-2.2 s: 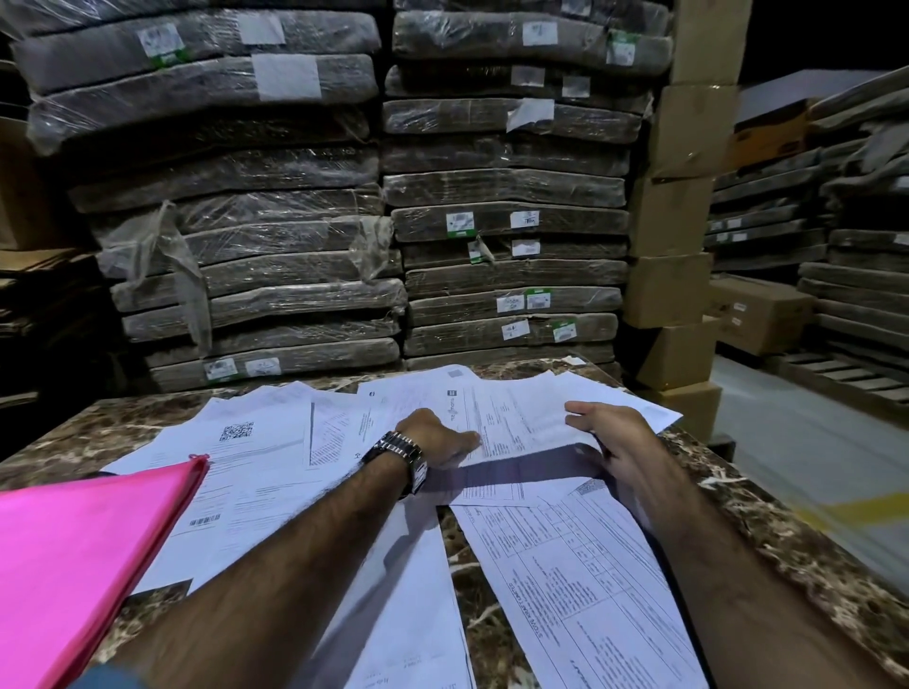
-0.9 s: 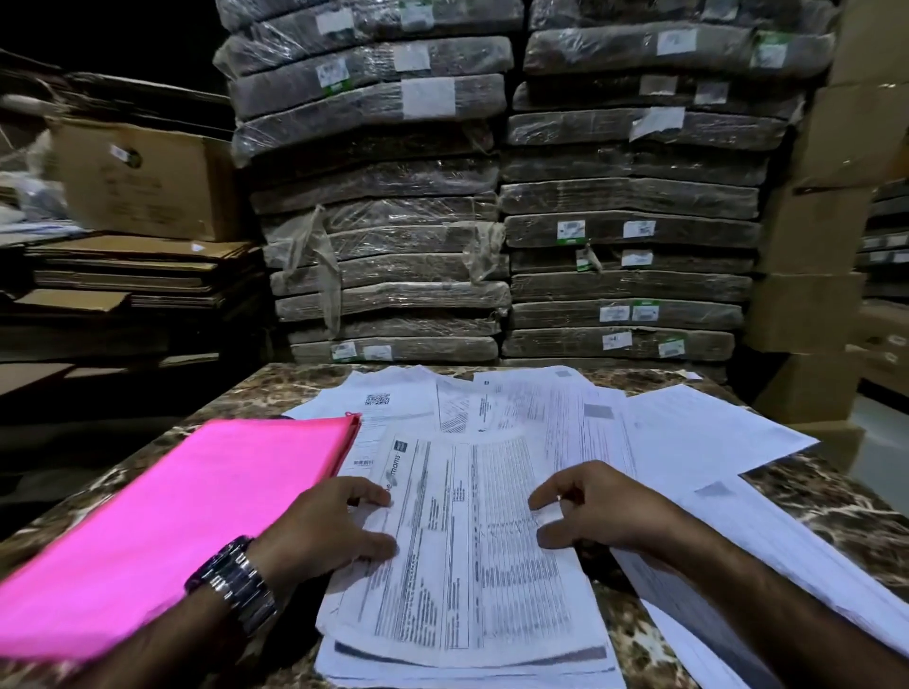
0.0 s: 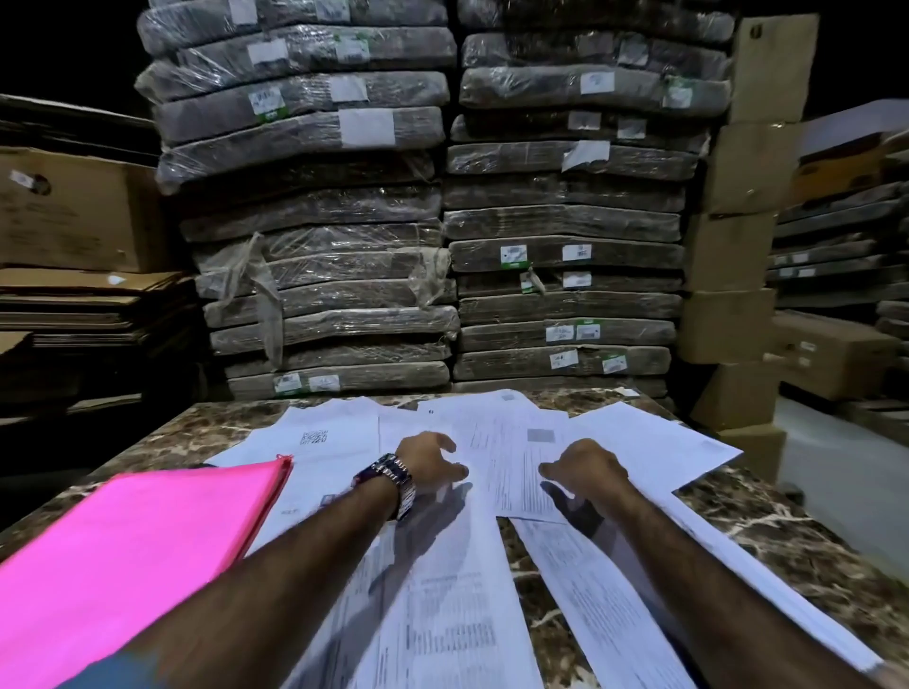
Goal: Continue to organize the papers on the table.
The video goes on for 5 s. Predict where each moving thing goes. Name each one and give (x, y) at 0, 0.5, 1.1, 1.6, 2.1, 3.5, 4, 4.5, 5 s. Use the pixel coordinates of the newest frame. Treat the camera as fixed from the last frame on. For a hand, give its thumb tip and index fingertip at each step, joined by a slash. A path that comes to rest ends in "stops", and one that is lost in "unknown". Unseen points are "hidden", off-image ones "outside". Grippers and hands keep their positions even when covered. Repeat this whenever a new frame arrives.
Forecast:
printed invoice with QR code: (497, 455) (493, 450) (504, 446) (560, 424) (600, 416) (565, 430) (560, 458) (556, 451) (521, 422)
left hand: (471, 469)/(455, 452) (466, 480)/(450, 464) (466, 466)/(444, 445) (468, 451)/(448, 440) (499, 415)/(492, 441) (509, 445)/(492, 437) (503, 448)/(494, 464) (495, 454)/(488, 455) (452, 433)/(453, 408)
right hand: (539, 470)/(556, 479) (531, 428)/(539, 434) (546, 453)/(547, 448) (616, 439)/(609, 431) (651, 446)/(643, 435) (621, 444)/(635, 454) (617, 440)/(616, 457) (617, 444)/(601, 442) (582, 413)/(572, 417)

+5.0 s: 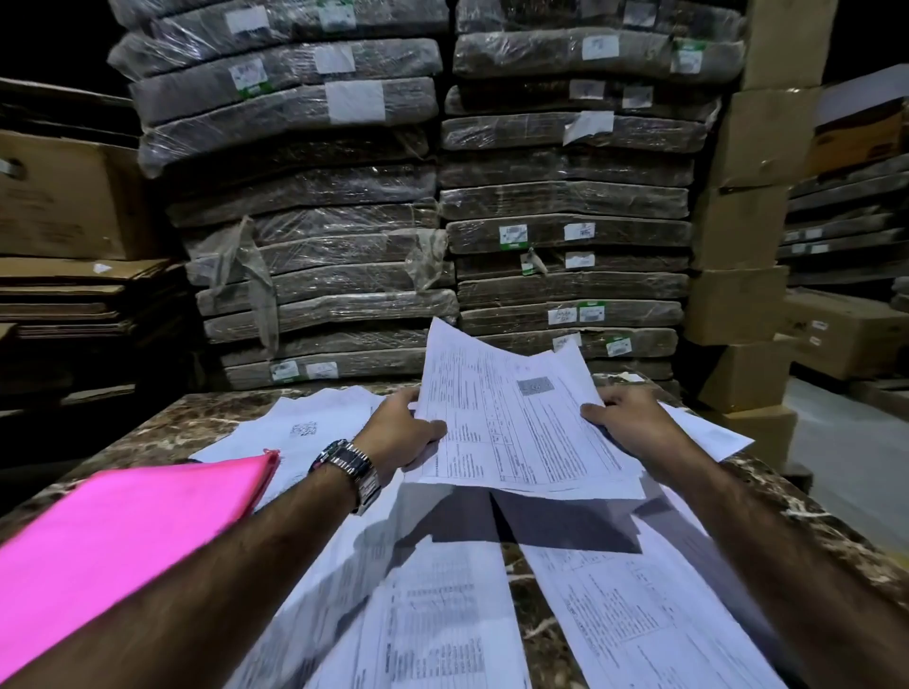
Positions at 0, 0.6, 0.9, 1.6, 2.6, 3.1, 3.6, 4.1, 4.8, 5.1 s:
printed invoice with QR code: (511, 419) (298, 686) outside (294, 687) (366, 659) stops
printed invoice with QR code: (639, 590) (639, 590) (639, 590) (639, 590) (639, 590) (660, 593) (646, 554) (682, 582) (625, 604) (495, 603)
left hand: (443, 427)/(444, 400) (300, 604)/(297, 532) (292, 595)/(263, 590) (298, 593)/(319, 583) (512, 548)/(498, 508) (581, 589)/(542, 564) (579, 559)/(530, 533) (577, 601)/(572, 573) (518, 588)/(524, 511) (396, 581)/(402, 518)
right hand: (582, 403)/(571, 408) (470, 560)/(470, 537) (496, 548)/(490, 566) (442, 551)/(443, 556) (601, 514)/(636, 528) (668, 533)/(696, 537) (727, 547)/(705, 525) (759, 585)/(740, 566) (751, 630)/(724, 588) (576, 549)/(567, 530)

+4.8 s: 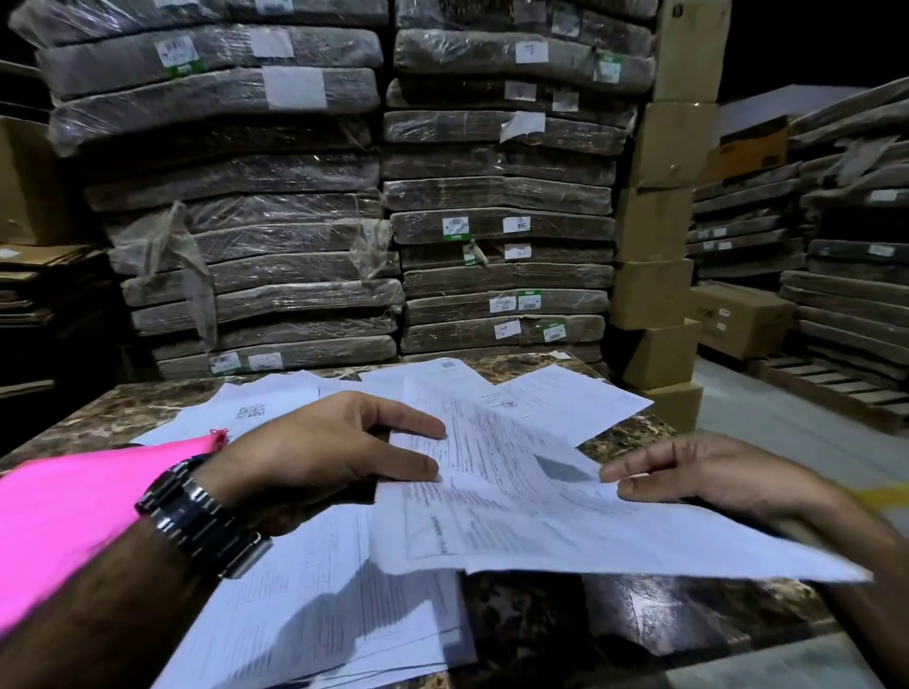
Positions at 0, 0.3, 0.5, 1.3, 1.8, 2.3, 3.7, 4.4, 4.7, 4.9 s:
printed invoice with QR code: (525, 497) (419, 515) (339, 540) (318, 558) (320, 555) (337, 510) stops
lightly printed white sheet: (561, 405) (561, 405) (561, 405) (561, 405) (561, 405) (561, 405) (558, 390) (576, 418) (584, 449) (581, 470)
left hand: (444, 490)/(453, 442) (347, 507)/(351, 463) (275, 532)/(282, 489) (275, 543)/(247, 530) (274, 546)/(245, 540) (352, 487)/(331, 454) (508, 423)/(505, 415) (520, 436)/(529, 414) (486, 435)/(481, 407) (499, 419)/(515, 435)
right hand: (622, 519)/(607, 494) (499, 479)/(492, 465) (430, 496)/(429, 479) (412, 508)/(426, 498) (399, 493)/(422, 492) (469, 435)/(495, 440) (553, 428)/(555, 402) (597, 450)/(595, 441) (633, 490)/(621, 470) (644, 507)/(629, 483)

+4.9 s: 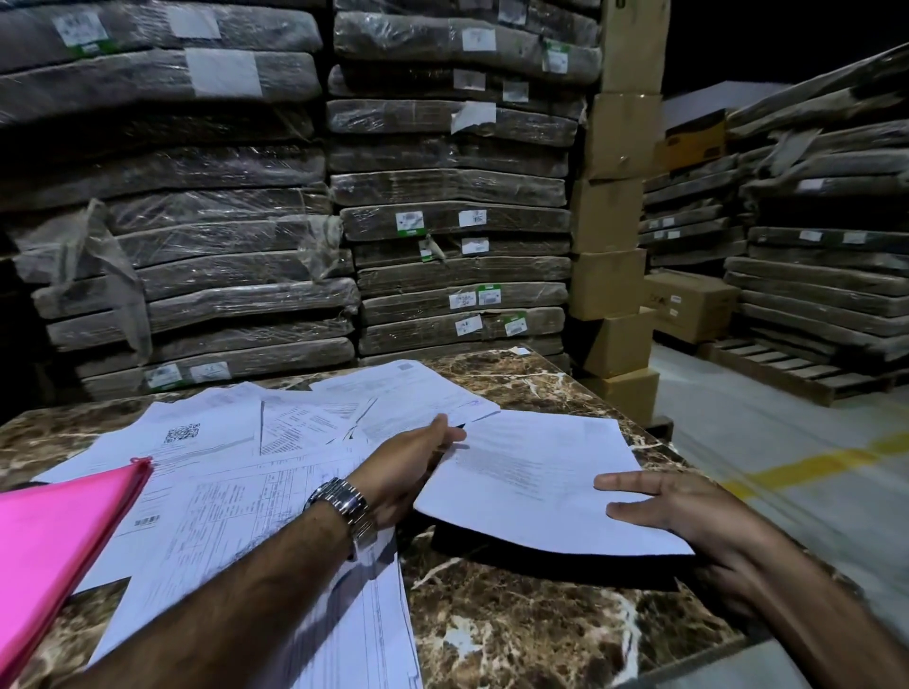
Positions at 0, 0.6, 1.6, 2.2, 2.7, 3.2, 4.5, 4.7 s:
lightly printed white sheet: (540, 480) (486, 582) (152, 647) (171, 623) (171, 616) (146, 612) (167, 578) (185, 587)
stack of printed papers: (263, 554) (263, 554) (263, 554) (260, 597) (262, 588) (252, 578) (259, 554) (269, 569)
left hand: (454, 428)/(472, 443) (419, 533)/(430, 484) (173, 622)/(162, 569) (200, 606)/(141, 605) (200, 609)/(136, 609) (196, 574)/(118, 601) (182, 544)/(183, 480) (196, 558)/(199, 520)
right hand: (606, 513)/(590, 488) (595, 612)/(567, 553) (340, 597)/(367, 543) (337, 514)/(356, 499) (341, 544)/(333, 542) (330, 538)/(316, 517) (321, 495)/(350, 410) (327, 508)/(331, 446)

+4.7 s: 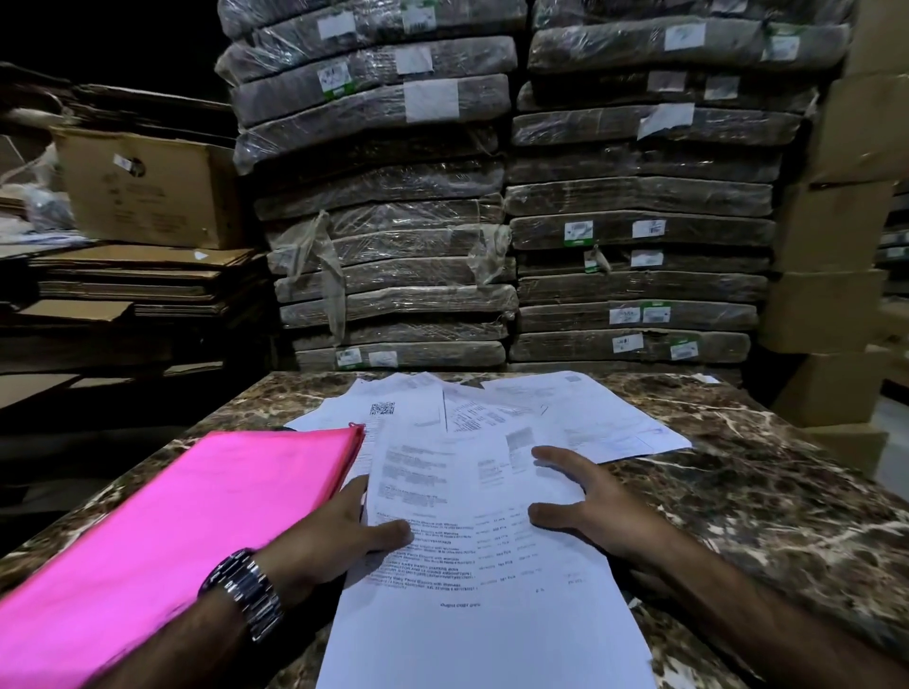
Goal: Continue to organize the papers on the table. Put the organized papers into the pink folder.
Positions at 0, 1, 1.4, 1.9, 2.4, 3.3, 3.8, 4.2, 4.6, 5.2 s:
lightly printed white sheet: (476, 547) (480, 549) (477, 549) (482, 556) (490, 396) (501, 435) (485, 495) (469, 507) (473, 508) (462, 507)
stack of printed papers: (476, 547) (480, 549) (477, 550) (482, 557) (489, 396) (500, 434) (484, 495) (468, 507) (473, 508) (461, 506)
pink zip folder: (185, 537) (185, 537) (185, 537) (185, 537) (185, 537) (185, 537) (185, 537) (185, 537) (214, 531) (184, 540)
left hand: (417, 519)/(420, 487) (415, 492)/(385, 509) (411, 500)/(395, 500) (421, 525)/(412, 467) (422, 413)/(435, 390) (447, 445)/(454, 420) (434, 486)/(439, 460) (352, 467)/(353, 454) (346, 446)/(360, 424) (262, 503)/(276, 498)
right hand: (527, 504)/(528, 445) (537, 473)/(532, 473) (547, 473)/(548, 441) (526, 506)/(512, 479) (560, 386)/(555, 357) (554, 429)/(547, 409) (526, 480)/(515, 465) (515, 506)/(505, 488) (520, 506)/(510, 486) (505, 503)/(496, 485)

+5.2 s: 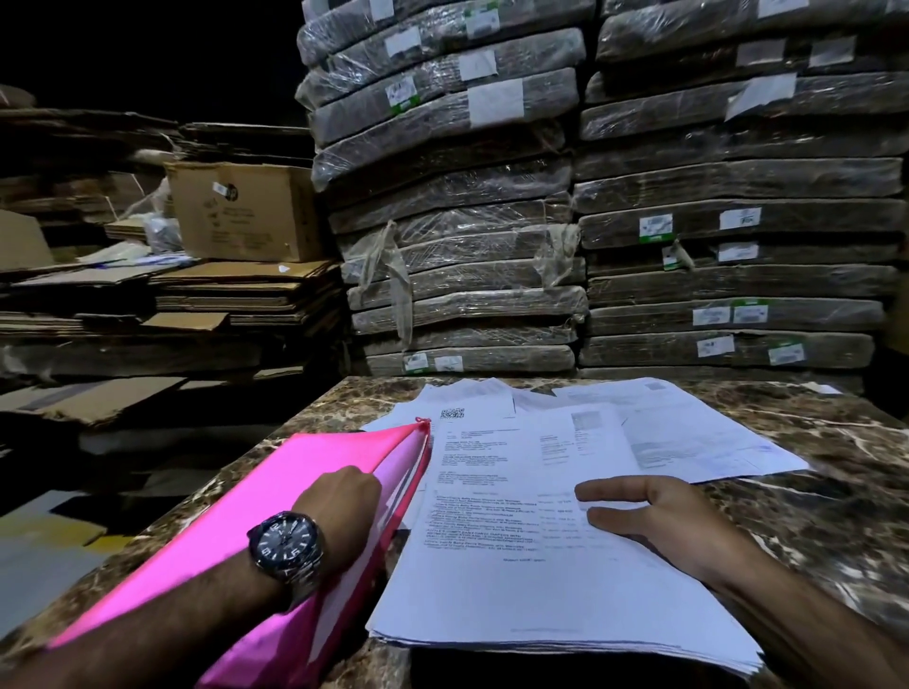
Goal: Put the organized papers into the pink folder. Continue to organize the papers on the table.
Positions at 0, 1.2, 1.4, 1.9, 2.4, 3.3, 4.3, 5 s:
lightly printed white sheet: (540, 523) (461, 524) (452, 523) (432, 528) (398, 546) hidden hidden hidden
stack of printed papers: (540, 523) (461, 524) (452, 523) (432, 528) (398, 546) (358, 551) hidden hidden
pink zip folder: (277, 540) (276, 525) (268, 527) (258, 528) (251, 533) (224, 547) (290, 495) (290, 495)
white sheet with bold QR code: (462, 419) (462, 419) (462, 419) (462, 419) (462, 419) (462, 419) (462, 430) (575, 415)
left hand: (343, 506)/(354, 501) (341, 579)/(351, 580) (350, 558)/(373, 515) (366, 548)/(356, 547) (341, 525)/(337, 539) (335, 515)/(320, 539) (480, 457)/(479, 449) (470, 455)/(466, 437)
right hand: (588, 522)/(577, 502) (521, 517)/(512, 501) (512, 520)/(503, 502) (451, 523)/(443, 506) (408, 521)/(398, 507) (409, 511)/(388, 503) (499, 476)/(499, 468) (663, 423)/(644, 413)

